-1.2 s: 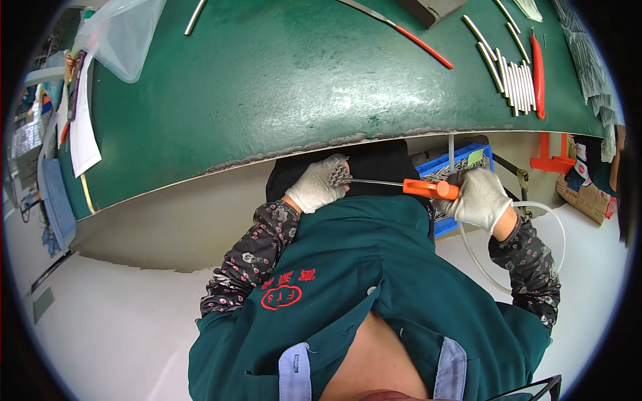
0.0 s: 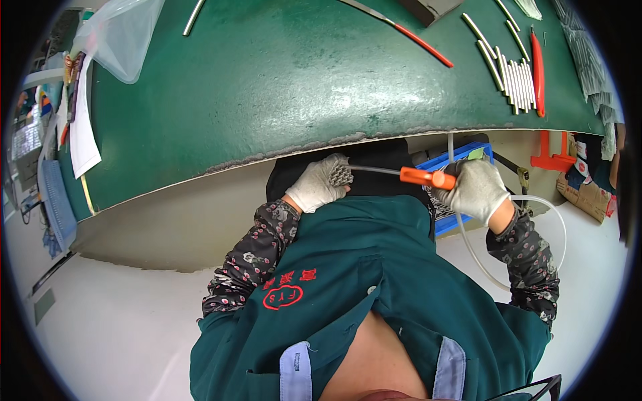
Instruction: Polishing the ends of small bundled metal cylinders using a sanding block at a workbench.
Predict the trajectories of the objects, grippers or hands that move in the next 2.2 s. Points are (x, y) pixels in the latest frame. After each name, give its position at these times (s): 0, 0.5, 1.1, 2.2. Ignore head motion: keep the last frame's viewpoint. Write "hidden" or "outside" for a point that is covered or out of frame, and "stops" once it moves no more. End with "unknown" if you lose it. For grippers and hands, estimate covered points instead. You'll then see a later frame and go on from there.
orange air blow gun: (428, 178) (434, 190) stops

